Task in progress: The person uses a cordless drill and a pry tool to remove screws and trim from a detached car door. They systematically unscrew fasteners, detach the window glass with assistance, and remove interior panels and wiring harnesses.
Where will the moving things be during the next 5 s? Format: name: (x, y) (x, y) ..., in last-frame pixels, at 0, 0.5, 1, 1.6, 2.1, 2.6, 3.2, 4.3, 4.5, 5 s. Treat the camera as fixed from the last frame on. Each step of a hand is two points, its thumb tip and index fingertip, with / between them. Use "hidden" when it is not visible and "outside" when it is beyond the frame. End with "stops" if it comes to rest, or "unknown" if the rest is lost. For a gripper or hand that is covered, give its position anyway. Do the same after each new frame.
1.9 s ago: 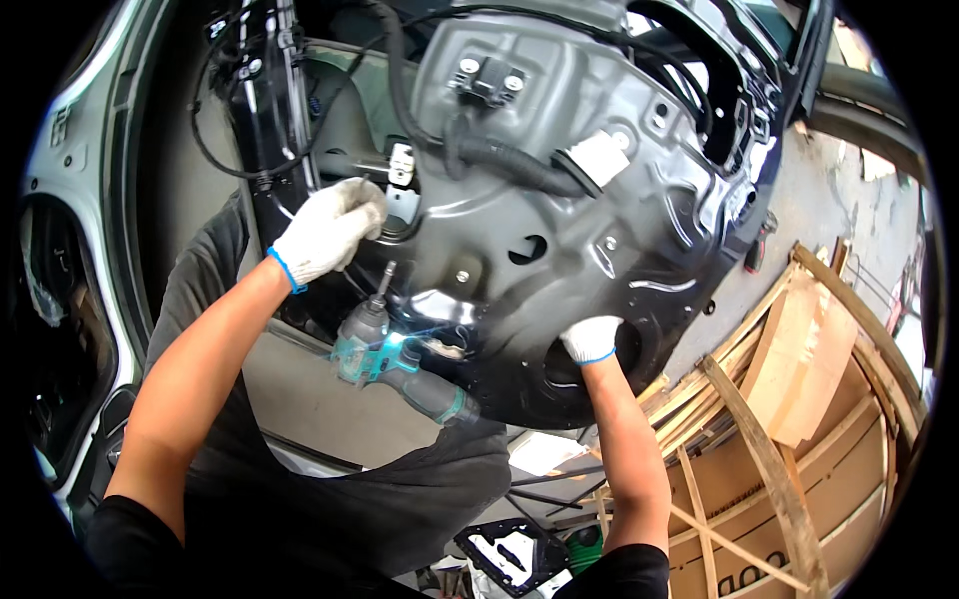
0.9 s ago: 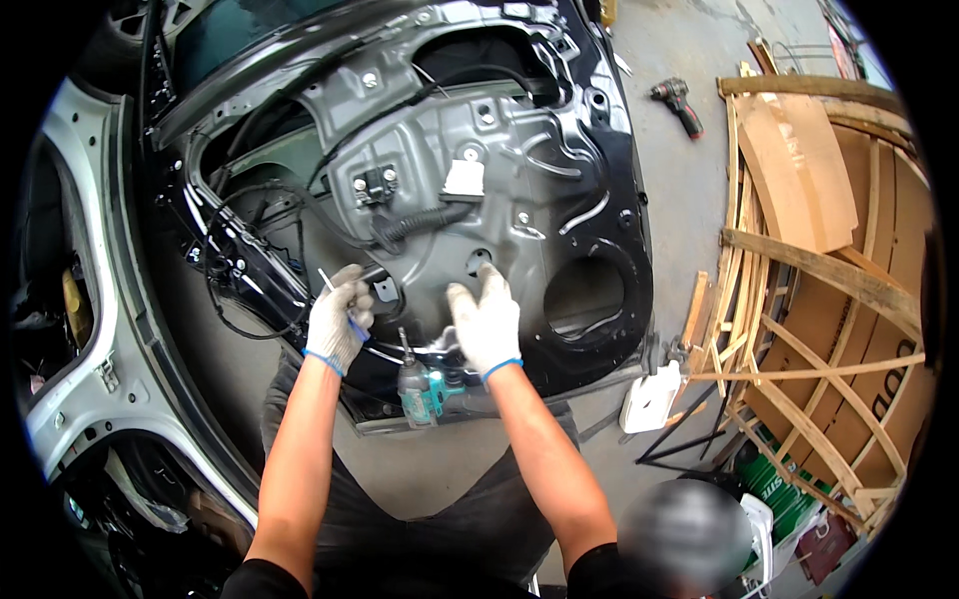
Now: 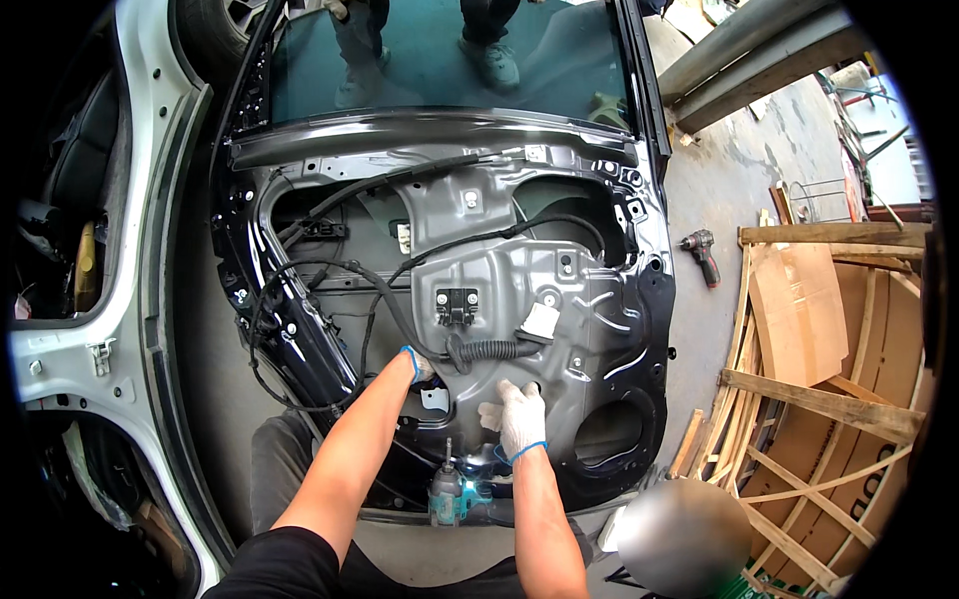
left hand: (463, 346)/(460, 346) (475, 316)/(474, 318) (471, 311)/(468, 316) (393, 344)/(390, 350) (406, 422)/(412, 424) (409, 420)/(416, 422) (411, 420)/(419, 420) outside outside outside
right hand: (504, 381)/(507, 385) (508, 375)/(507, 380) (519, 393)/(521, 387) (558, 421)/(553, 408) unknown

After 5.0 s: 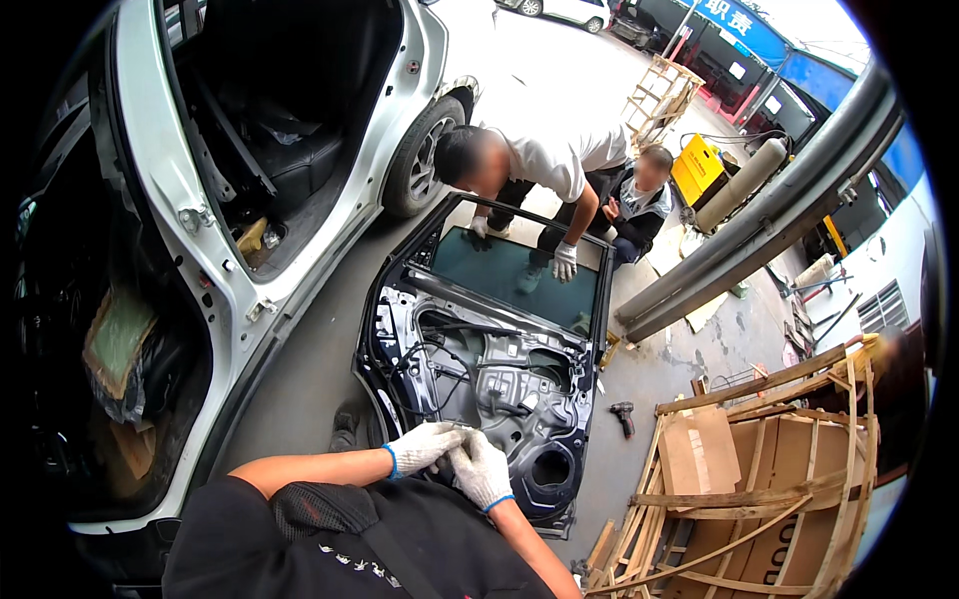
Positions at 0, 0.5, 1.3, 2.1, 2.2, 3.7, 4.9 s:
blue-handled screwdriver pry tool: hidden hidden (460, 446) (487, 460) (490, 462) hidden hidden
left hand: (463, 435)/(468, 440) (461, 431)/(470, 444) (470, 449)/(472, 459) (507, 422)/(511, 440) (509, 424)/(512, 442) (583, 541)/(578, 545) (669, 545)/(662, 548)
right hand: (455, 443)/(460, 437) (451, 448)/(463, 445) (458, 460)/(468, 458) (522, 457)/(505, 455) (521, 454)/(501, 452) (595, 571)/(587, 574) (659, 550)/(653, 551)

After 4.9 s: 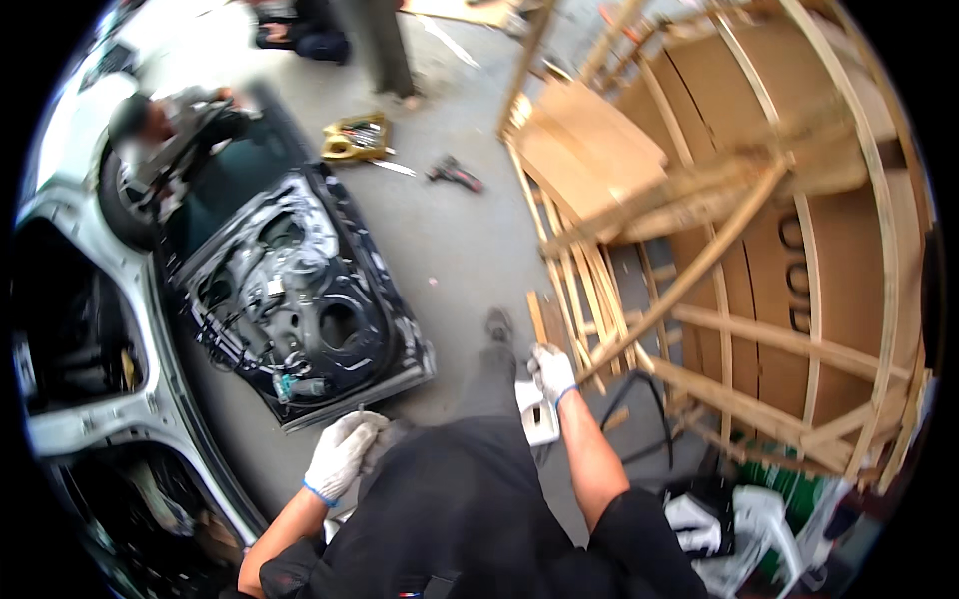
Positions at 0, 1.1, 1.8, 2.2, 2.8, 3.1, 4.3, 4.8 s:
blue-handled screwdriver pry tool: hidden (402, 486) hidden hidden (276, 496) (281, 519) (294, 566) (305, 557)
left hand: (365, 425)/(377, 425) (399, 478)/(408, 471) (392, 441)/(398, 423) (355, 484)/(376, 477) (280, 490)/(293, 478) (412, 563)/(397, 541) (289, 558)/(292, 554) (307, 549)/(307, 547)
right hand: (533, 349)/(528, 352) (559, 460)/(561, 454) (489, 357)/(479, 339) (374, 499)/(337, 476) outside (279, 576)/outside (328, 424)/(332, 417) (366, 351)/(370, 349)

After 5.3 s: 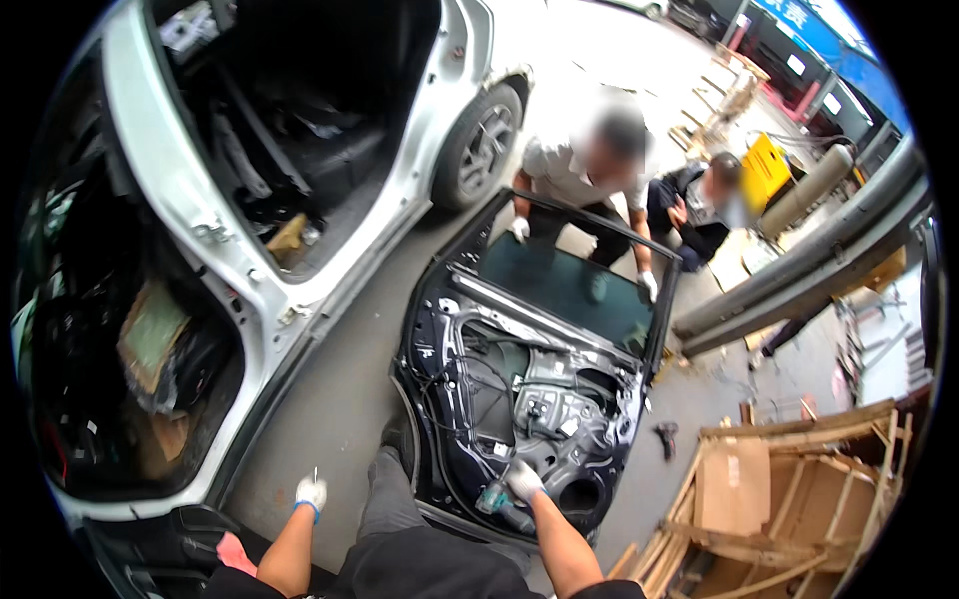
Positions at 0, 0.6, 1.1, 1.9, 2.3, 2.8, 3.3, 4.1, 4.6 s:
teal cordless impact drill: (498, 502) (498, 502) (486, 506) (452, 470) (377, 343) (390, 308) (387, 320) (362, 325) (403, 315)
blue-handled screwdriver pry tool: (315, 478) (275, 432) (287, 381) (318, 332) (335, 306) (350, 292) (338, 293) (362, 300) (417, 310)
left hand: (318, 481)/(314, 484) (280, 438)/(275, 438) (285, 391)/(281, 396) (322, 346)/(320, 354) (363, 287)/(362, 297) (373, 271)/(377, 281) (368, 282)/(368, 289) (372, 306)/(370, 316) (419, 319)/(422, 325)
right hand: (506, 469)/(507, 459) (413, 440)/(421, 436) (486, 527)/(503, 513) (436, 489)/(453, 487) (348, 356)/(358, 350) (362, 332)/(373, 325) (358, 339)/(368, 336) (346, 343)/(369, 345) (386, 326)/(415, 334)

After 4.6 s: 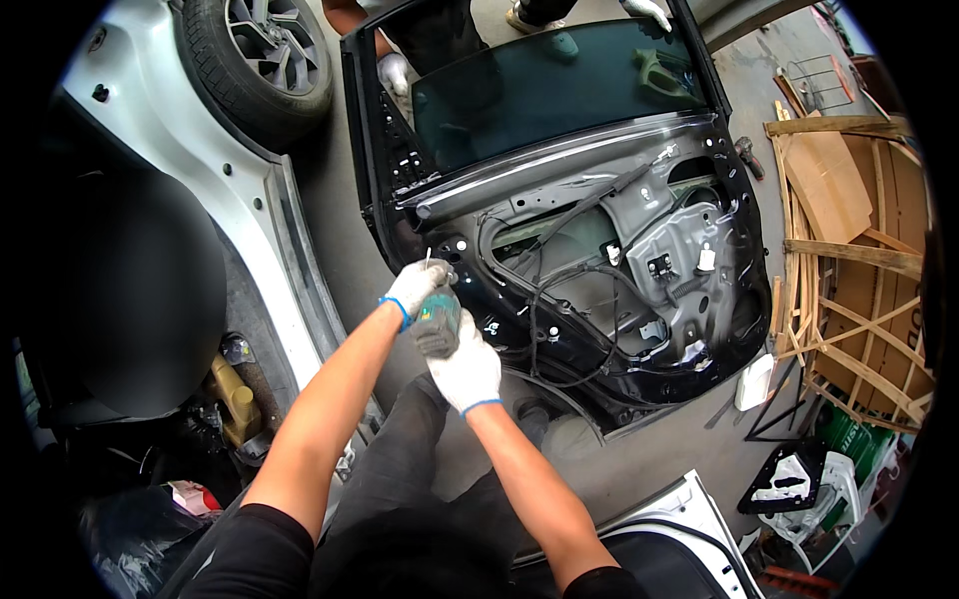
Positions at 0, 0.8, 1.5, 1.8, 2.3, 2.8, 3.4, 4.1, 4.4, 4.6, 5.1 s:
teal cordless impact drill: (436, 322) (456, 249) (447, 258) (454, 268) (473, 340) (553, 381) (561, 358) (551, 364) (552, 370) (559, 385) (630, 412)
blue-handled screwdriver pry tool: (427, 259) hidden hidden hidden hidden (494, 325) hidden hidden hidden hidden (555, 338)
left hand: (443, 269)/(453, 268) (443, 236)/(453, 235) (455, 257)/(455, 239) (466, 257)/(460, 242) (447, 297)/(444, 290) (505, 340)/(511, 340) (536, 321)/(540, 313) (546, 330)/(541, 325) (547, 328)/(542, 325) (546, 326)/(538, 325) (547, 334)/(543, 329)
right hand: (431, 349)/(469, 309) (423, 263)/(461, 267) (422, 275)/(457, 274) (430, 282)/(466, 276) (440, 363)/(477, 337) (529, 390)/(560, 374) (530, 361)/(539, 364) (527, 374)/(557, 362) (530, 384)/(558, 365) (536, 400)/(561, 384) (619, 422)/(654, 409)

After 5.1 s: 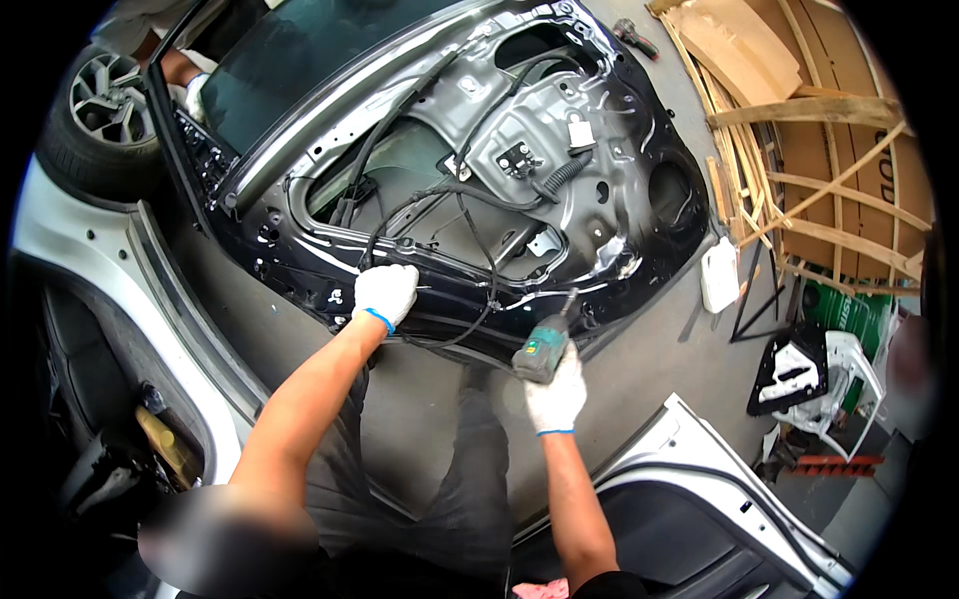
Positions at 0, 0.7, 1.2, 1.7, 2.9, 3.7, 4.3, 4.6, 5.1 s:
teal cordless impact drill: (542, 352) (584, 304) stops
blue-handled screwdriver pry tool: (421, 288) hidden hidden (288, 417) (289, 422) hidden hidden hidden (330, 359)
silver bolt with washer: hidden (407, 400) (282, 392) (301, 406) (306, 426) hidden hidden hidden hidden
left hand: (410, 286)/(404, 282) (402, 397)/(410, 401) (286, 388)/(289, 388) (301, 399)/(306, 401) (307, 427)/(318, 424) (372, 371)/(381, 368) (332, 363)/(340, 362) (338, 361)/(345, 359) (348, 354)/(351, 352)
right hand: (532, 368)/(572, 340) (598, 322)/(610, 284) (480, 237)/(482, 238) (431, 246)/(432, 237) (496, 226)/(505, 205) (376, 388)/(370, 370) (507, 221)/(506, 203) (473, 218)/(483, 205) (471, 225)/(490, 216)

